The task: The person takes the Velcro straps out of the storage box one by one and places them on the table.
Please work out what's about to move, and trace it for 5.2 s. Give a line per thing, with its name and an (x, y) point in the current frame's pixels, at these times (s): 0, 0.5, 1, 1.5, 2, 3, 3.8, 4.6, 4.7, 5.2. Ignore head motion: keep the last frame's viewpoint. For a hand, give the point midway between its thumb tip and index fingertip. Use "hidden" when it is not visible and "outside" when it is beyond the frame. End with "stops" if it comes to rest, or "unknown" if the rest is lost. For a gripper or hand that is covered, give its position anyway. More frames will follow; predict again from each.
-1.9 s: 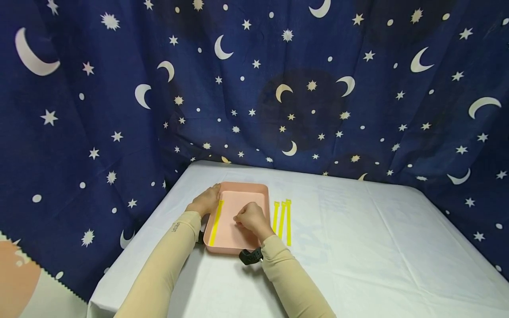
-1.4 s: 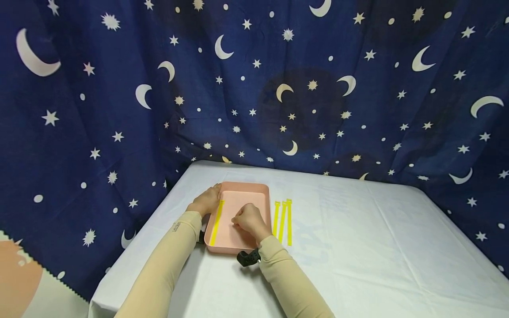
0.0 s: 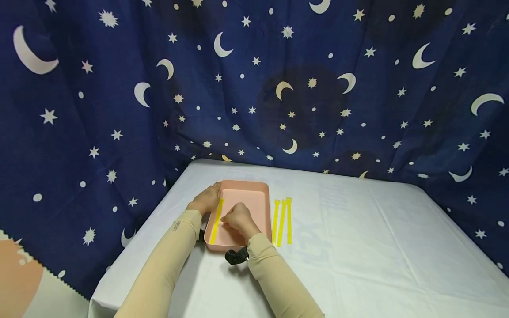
yellow Velcro strap: (216, 221) (216, 221) (213, 221) (212, 222) (212, 223) (213, 224) (219, 221) (228, 218) (229, 218) (233, 216)
right hand: (231, 223) (228, 221) (223, 224) (221, 223) (224, 224) (225, 225) (227, 222) (236, 217) (237, 217) (240, 214)

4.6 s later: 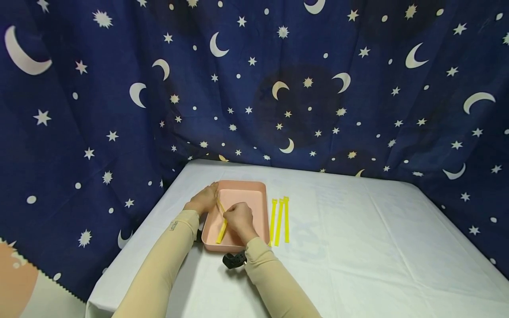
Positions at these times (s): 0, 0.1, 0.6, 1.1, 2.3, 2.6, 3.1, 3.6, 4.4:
yellow Velcro strap: (225, 218) (226, 218) (231, 216) (234, 213) (243, 208) (246, 207) (249, 207) (252, 207) (254, 206)
right hand: (233, 217) (234, 217) (238, 214) (241, 213) (253, 207) (255, 206) (257, 206) (260, 205) (263, 205)

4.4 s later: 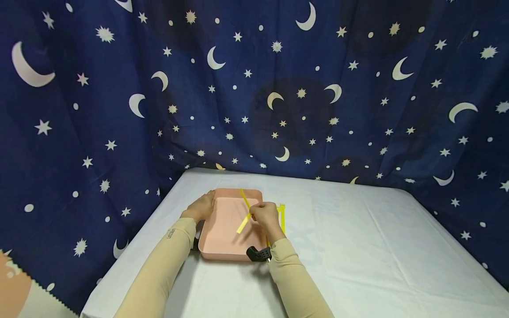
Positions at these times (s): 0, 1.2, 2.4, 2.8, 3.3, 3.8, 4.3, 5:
yellow Velcro strap: (251, 213) (260, 213) (272, 212) (275, 212) (280, 211) (285, 212) (291, 213) (301, 215)
right hand: (259, 212) (269, 211) (282, 211) (284, 211) (289, 212) (294, 211) (300, 212) (311, 214)

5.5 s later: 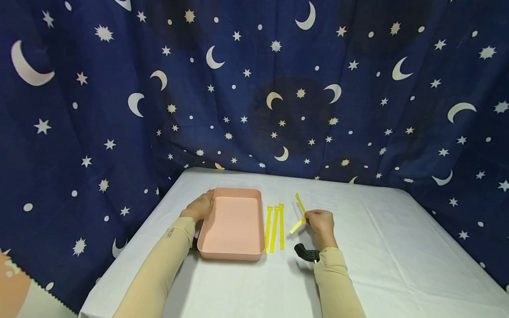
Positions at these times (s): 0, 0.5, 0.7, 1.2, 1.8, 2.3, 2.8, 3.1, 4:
yellow Velcro strap: (305, 216) (304, 219) (303, 220) (300, 222) (301, 222) (294, 224) (292, 225) stops
right hand: (315, 217) (314, 219) (313, 220) (311, 221) (311, 222) (304, 225) (300, 227) stops

